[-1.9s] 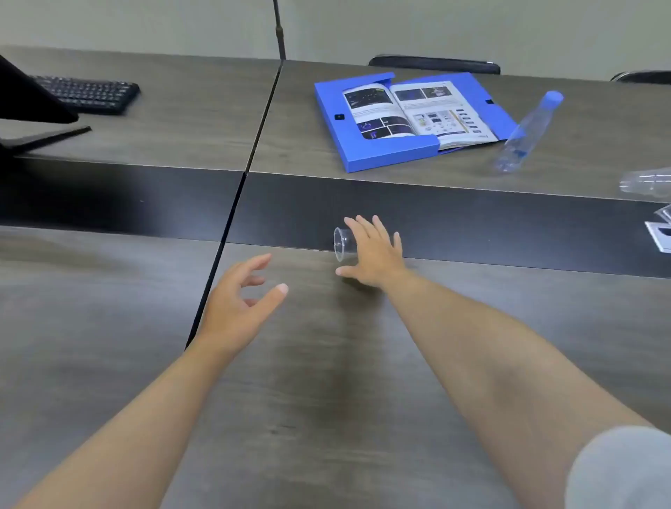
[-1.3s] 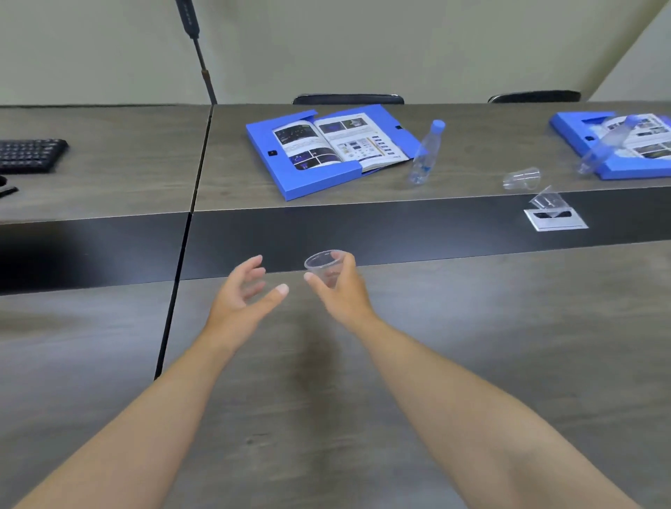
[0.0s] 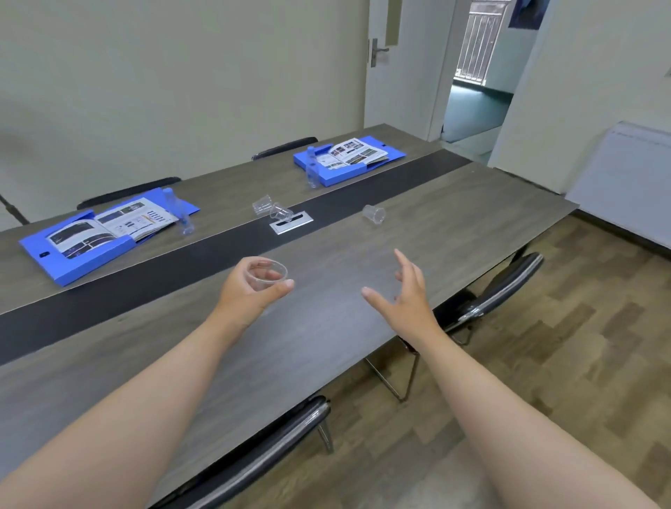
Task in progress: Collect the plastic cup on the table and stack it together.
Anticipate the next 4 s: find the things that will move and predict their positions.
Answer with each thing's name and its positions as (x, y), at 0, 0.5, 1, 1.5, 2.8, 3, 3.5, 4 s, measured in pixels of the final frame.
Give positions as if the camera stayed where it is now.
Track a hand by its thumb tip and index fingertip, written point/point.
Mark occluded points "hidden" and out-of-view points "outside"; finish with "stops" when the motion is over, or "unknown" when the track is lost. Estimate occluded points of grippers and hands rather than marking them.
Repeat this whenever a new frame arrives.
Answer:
clear plastic cup: (265, 279) (278, 264) (266, 216) (238, 203) (266, 216) (275, 210) (303, 202) (313, 204)
clear plastic cup: (281, 213) (281, 213) (281, 213) (281, 213) (272, 199) (275, 209) (302, 206) (312, 208)
left hand: (292, 284)/(274, 266) (302, 261)/(281, 248) (287, 208)/(263, 202) (253, 196)/(232, 196) (283, 216)/(255, 209) (285, 211)/(268, 200) (314, 205)/(296, 190) (324, 209)/(308, 191)
right hand: (363, 287)/(393, 248) (379, 247)/(399, 217) (344, 202)/(356, 179) (294, 189)/(299, 171) (271, 192)/(269, 175) (272, 203)/(266, 192) (322, 198)/(330, 188) (370, 219)/(371, 209)

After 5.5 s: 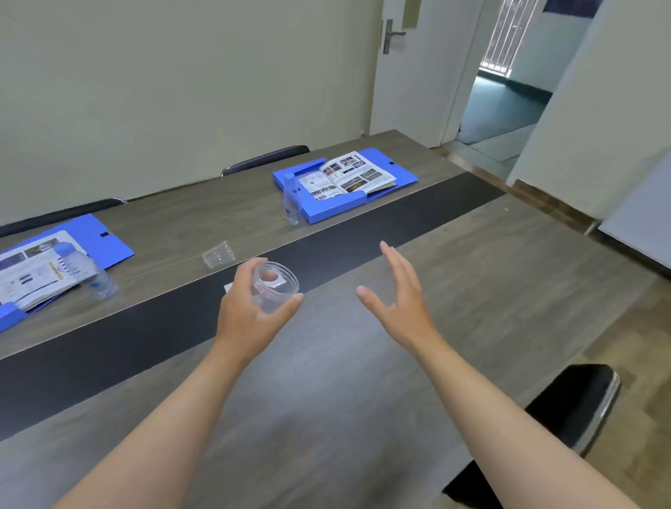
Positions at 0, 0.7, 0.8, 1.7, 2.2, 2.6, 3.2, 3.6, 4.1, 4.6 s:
clear plastic cup: (273, 288) (581, 333) (643, 335) outside (644, 125) (617, 113) (512, 94) (452, 78) (404, 58) (343, 66)
clear plastic cup: (274, 285) (584, 331) (646, 333) outside (645, 124) (617, 111) (512, 93) (452, 78) (403, 57) (342, 66)
clear plastic cup: (275, 283) (607, 337) outside outside outside (641, 100) (525, 83) (461, 69) (408, 51) (343, 63)
left hand: (300, 298)/(272, 262) (624, 364)/(589, 301) outside/(647, 302) outside (660, 127)/(638, 112) (626, 111)/(607, 103) (517, 92)/(504, 86) (456, 79)/(446, 73) (406, 57)/(397, 54) (343, 65)/(337, 62)
right hand: (360, 286)/(381, 242) outside outside outside outside (654, 92)/(643, 79) (528, 73)/(518, 63) (467, 60)/(458, 51) (408, 45)/(397, 40) (340, 49)/(328, 45)

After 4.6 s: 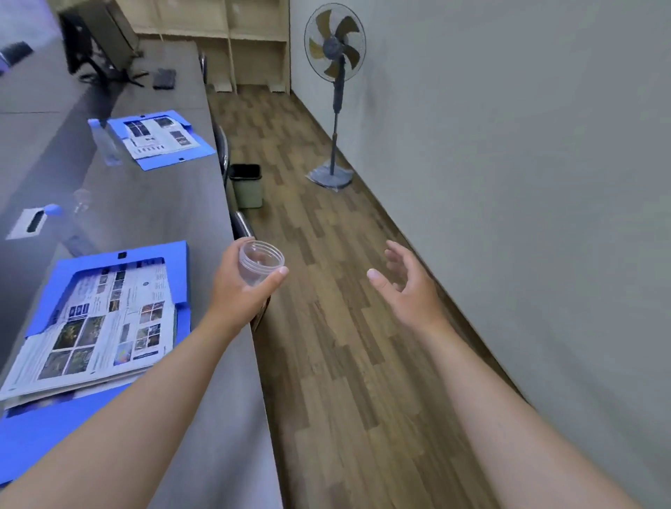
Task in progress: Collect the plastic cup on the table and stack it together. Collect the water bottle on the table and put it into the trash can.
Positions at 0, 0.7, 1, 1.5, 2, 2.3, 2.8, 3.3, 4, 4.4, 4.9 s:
clear plastic cup: (258, 264) (169, 230) (171, 203) (114, 193) (68, 220) (88, 231) (104, 175) (115, 139) (95, 168) (93, 174) (84, 158)
clear plastic cup: (259, 262) (169, 228) (170, 201) (113, 193) (67, 220) (87, 231) (104, 175) (115, 139) (94, 168) (93, 174) (84, 158)
clear plastic cup: (260, 260) (168, 226) (169, 199) (112, 191) (66, 219) (86, 231) (103, 175) (116, 139) (94, 167) (93, 173) (84, 157)
clear plastic cup: (82, 199) (82, 199) (82, 199) (82, 199) (82, 199) (82, 199) (82, 199) (82, 199) (82, 199) (79, 208) (71, 119)
clear water bottle with blue cap: (70, 232) (70, 232) (70, 232) (70, 232) (70, 232) (67, 233) (61, 189) (78, 144) (63, 183) (64, 192) (51, 173)
left hand: (281, 271)/(259, 246) (193, 223)/(161, 215) (192, 192)/(152, 189) (130, 181)/(92, 185) (79, 204)/(41, 223) (100, 223)/(61, 232) (119, 169)/(87, 175) (133, 140)/(99, 129) (112, 161)/(90, 171) (111, 169)/(89, 174) (100, 150)/(79, 163)
right hand: (370, 268)/(386, 240) (261, 178)/(256, 158) (242, 149)/(233, 132) (158, 149)/(143, 129) (82, 200)/(55, 178) (67, 226)/(37, 220) (56, 170)/(40, 173) (82, 131)/(67, 127) (94, 186)/(45, 175) (91, 206)/(68, 211) (65, 109)/(48, 101)

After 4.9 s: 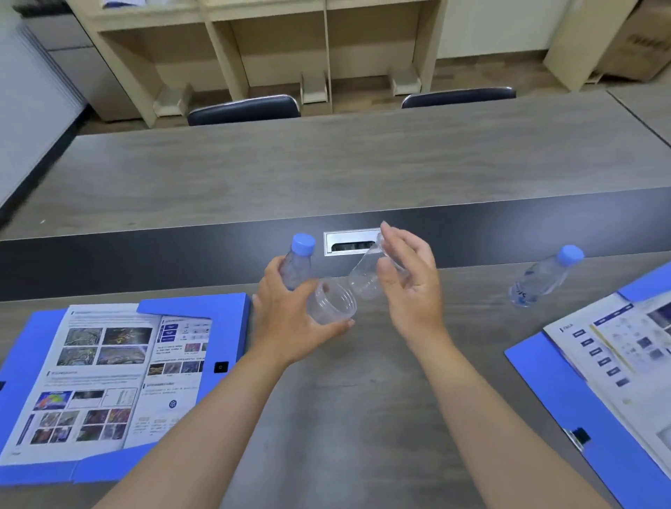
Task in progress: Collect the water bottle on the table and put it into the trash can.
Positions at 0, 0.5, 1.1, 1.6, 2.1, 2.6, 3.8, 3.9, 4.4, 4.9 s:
clear plastic cup: (330, 302) (359, 296) (428, 276) (435, 289) (584, 449) outside outside outside outside outside
clear plastic cup: (331, 301) (361, 295) (429, 276) (436, 288) (587, 450) outside outside outside outside outside
clear plastic cup: (333, 300) (361, 295) (430, 275) (437, 288) (589, 450) outside outside outside outside outside
clear plastic cup: (373, 269) (367, 292) (430, 274) (437, 287) (577, 436) outside outside outside outside outside
clear water bottle with blue cap: (297, 268) (322, 251) (363, 247) (368, 255) (477, 313) outside outside outside outside outside
clear water bottle with blue cap: (544, 277) (544, 277) (544, 277) (549, 282) outside outside outside outside outside outside
left hand: (354, 322)/(330, 295) (371, 310)/(356, 283) (450, 300)/(420, 269) (456, 314)/(428, 283) (586, 487)/(575, 432) outside outside outside outside outside
right hand: (380, 255)/(384, 224) (360, 301)/(353, 264) (534, 281)/(605, 274) (533, 272)/(570, 266) outside outside outside outside outside outside

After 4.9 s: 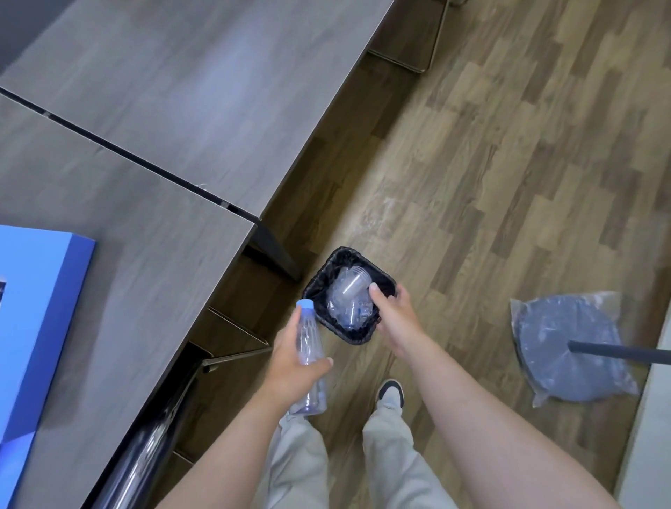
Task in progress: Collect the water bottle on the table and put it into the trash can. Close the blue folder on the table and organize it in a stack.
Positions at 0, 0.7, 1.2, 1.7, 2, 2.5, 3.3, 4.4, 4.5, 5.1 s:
clear plastic cup: (351, 287) (361, 303) hidden hidden hidden hidden hidden hidden hidden hidden
clear plastic cup: (351, 287) (361, 303) hidden hidden hidden hidden hidden hidden hidden hidden
clear plastic cup: (351, 287) (361, 303) hidden hidden hidden hidden hidden hidden hidden hidden
clear plastic cup: (351, 287) (361, 303) hidden hidden hidden hidden hidden hidden hidden hidden
clear water bottle with blue cap: (308, 357) (348, 307) (348, 307) (348, 307) hidden hidden hidden hidden hidden hidden
blue box folder: (34, 341) (34, 341) (34, 341) (34, 341) (34, 341) (34, 341) outside outside outside outside
left hand: (331, 361)/(301, 306) (337, 296)/(312, 254) (192, 272)/(131, 218) outside outside outside outside outside outside outside
right hand: (368, 279)/(394, 280) (383, 271)/(393, 271) (291, 213)/(313, 201) outside outside outside outside outside outside outside

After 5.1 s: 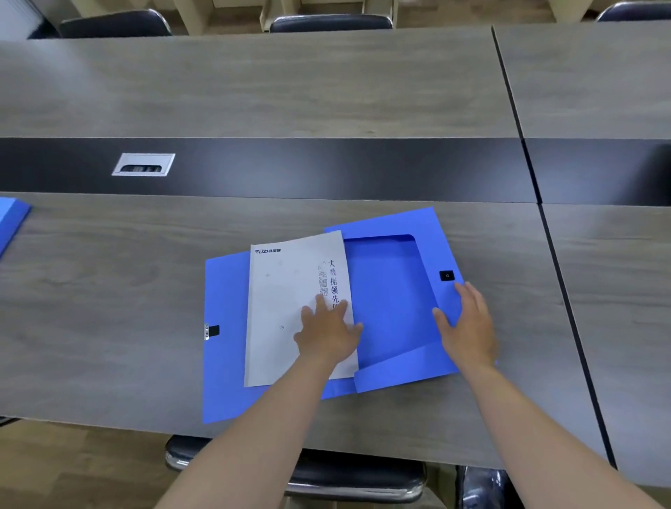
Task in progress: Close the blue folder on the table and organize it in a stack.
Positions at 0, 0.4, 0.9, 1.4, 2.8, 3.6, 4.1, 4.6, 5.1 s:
blue box folder: (335, 315) (335, 315) (335, 315) (335, 315) (317, 305) (388, 292) (409, 291) (402, 296) (409, 296)
white illustrated booklet: (300, 309) (303, 308) (288, 315) (375, 300) (387, 292) hidden hidden hidden hidden
left hand: (359, 321)/(345, 304) (300, 341)/(267, 296) (287, 349)/(253, 307) (376, 332)/(341, 288) (202, 319)/(189, 307) (389, 355)/(375, 285) (395, 360)/(373, 294) (401, 364)/(376, 296) (397, 355)/(380, 295)
right hand: (440, 309)/(459, 286) (438, 309)/(458, 286) (439, 308)/(458, 286) (438, 309)/(457, 285) (428, 315)/(452, 291) (443, 316)/(455, 287) (459, 291)/(450, 304) (447, 305)/(457, 270) (429, 302)/(455, 267)

